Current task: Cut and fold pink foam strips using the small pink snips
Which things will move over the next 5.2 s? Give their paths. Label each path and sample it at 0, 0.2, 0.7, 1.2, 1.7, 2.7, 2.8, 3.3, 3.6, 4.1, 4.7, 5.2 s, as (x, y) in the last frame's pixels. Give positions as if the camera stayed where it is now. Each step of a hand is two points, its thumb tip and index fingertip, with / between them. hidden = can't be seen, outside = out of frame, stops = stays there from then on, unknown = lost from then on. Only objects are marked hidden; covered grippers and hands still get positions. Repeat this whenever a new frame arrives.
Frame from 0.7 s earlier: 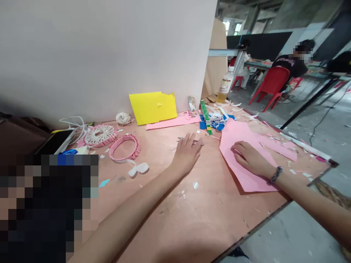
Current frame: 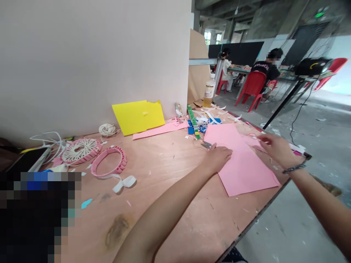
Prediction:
small pink snips: (211, 147) (208, 146) (217, 151) stops
pink foam strip: (254, 142) (258, 147) (183, 160) (154, 181) (148, 193) (154, 194) (154, 196) (154, 195) (159, 184) (150, 191) (152, 192) (154, 202)
large pink foam sheet: (240, 161) (239, 163) (183, 160) stops
left hand: (232, 156)/(233, 157) (231, 157)/(234, 154) (182, 180)/(180, 159) (150, 222)/(154, 200) (146, 232)/(149, 225) (161, 259)/(155, 225) (162, 258)/(155, 224) (159, 245)/(151, 218) (159, 245)/(152, 214) (156, 252)/(152, 217) (153, 251)/(151, 223) (5, 231)/(7, 211)
right hand: (255, 138)/(255, 139) (263, 146)/(265, 148) (196, 183)/(198, 184) (163, 210)/(162, 211) (160, 221)/(164, 225) (159, 185)/(147, 175) (156, 171)/(147, 162) (138, 190)/(132, 175) (150, 152)/(150, 143) (143, 183)/(139, 162) (142, 185)/(137, 172) (141, 198)/(137, 184)

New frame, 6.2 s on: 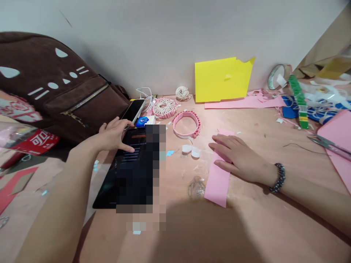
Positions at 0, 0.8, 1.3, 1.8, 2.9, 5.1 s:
small pink snips: (333, 147) (333, 147) (333, 147) (333, 147) (337, 135) hidden
large pink foam sheet: (339, 145) (339, 145) (339, 145) (339, 145) (339, 145) outside
blue foam piece with white cords: (314, 110) (314, 110) (314, 110) (314, 110) (314, 110) (342, 87)
left hand: (132, 146)/(132, 128) (131, 142)/(131, 130) (136, 139)/(127, 128) (240, 226)/(234, 195) (226, 219)/(235, 208) (342, 99)/(341, 90)
right hand: (216, 162)/(210, 147) (216, 161)/(210, 147) (216, 161)/(210, 147) (219, 162)/(211, 147) (317, 136)/(326, 145) (325, 132)/(324, 117)

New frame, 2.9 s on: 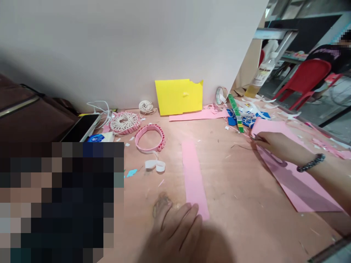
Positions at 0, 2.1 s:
large pink foam sheet: (293, 169) (313, 159)
blue foam piece with white cords: (249, 118) (253, 106)
left hand: (192, 238)/(201, 221) (257, 113)/(256, 108)
right hand: (248, 140)/(255, 146) (254, 136)/(252, 126)

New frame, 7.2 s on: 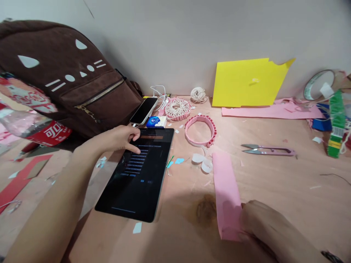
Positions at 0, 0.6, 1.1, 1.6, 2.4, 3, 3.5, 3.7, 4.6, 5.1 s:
small pink snips: (270, 150) (270, 150) (270, 150) (270, 150) (270, 150) (266, 148) (332, 249) outside (271, 213) (266, 192)
pink foam strip: (227, 193) (227, 193) (227, 193) (227, 188) (228, 192) (245, 202) (250, 183) (273, 192) (267, 168) (249, 162)
left hand: (138, 150)/(130, 140) (140, 178)/(151, 155) (135, 176)/(145, 156) (218, 234)/(231, 225) (240, 262)/(250, 248) (243, 252)/(249, 251) (239, 222)/(243, 221) (241, 213)/(252, 219) (248, 186)/(232, 176) (246, 184)/(235, 171)

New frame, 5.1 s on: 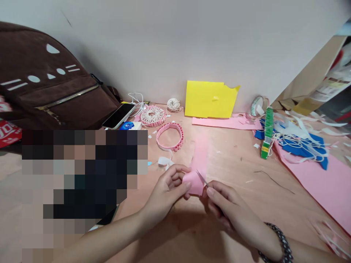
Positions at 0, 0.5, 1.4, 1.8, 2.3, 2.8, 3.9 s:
small pink snips: (210, 190) (218, 171) (220, 166) stops
pink foam strip: (199, 165) (194, 150) (189, 160) (212, 189) (200, 195) (202, 178) (197, 192)
left hand: (193, 183)/(189, 173) (193, 164)/(192, 154) unknown
right hand: (204, 188)/(210, 205) (213, 172)/(218, 183) (221, 183)/(219, 187) (217, 199)/(215, 200) (220, 193)/(214, 191) (216, 175)/(220, 176) (220, 170)/(225, 162)

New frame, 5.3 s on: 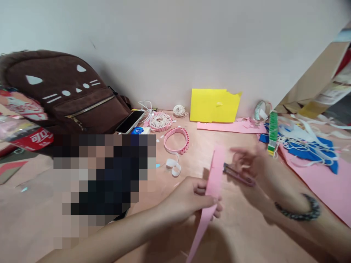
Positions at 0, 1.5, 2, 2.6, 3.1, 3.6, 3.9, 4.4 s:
pink foam strip: (212, 190) (230, 170) (226, 167) (227, 165) (227, 164) (226, 163) (227, 164) (219, 197)
left hand: (226, 207)/(221, 208) (230, 214)/(223, 213) (99, 204)/(107, 195) (106, 225)/(110, 201) (83, 232)/(101, 213) (91, 228)/(105, 205) (88, 232)/(102, 216) (184, 221)/(189, 195)
right hand: (250, 144)/(234, 150) (230, 159)/(243, 174) (227, 159)/(234, 173) (228, 159)/(234, 171) unknown

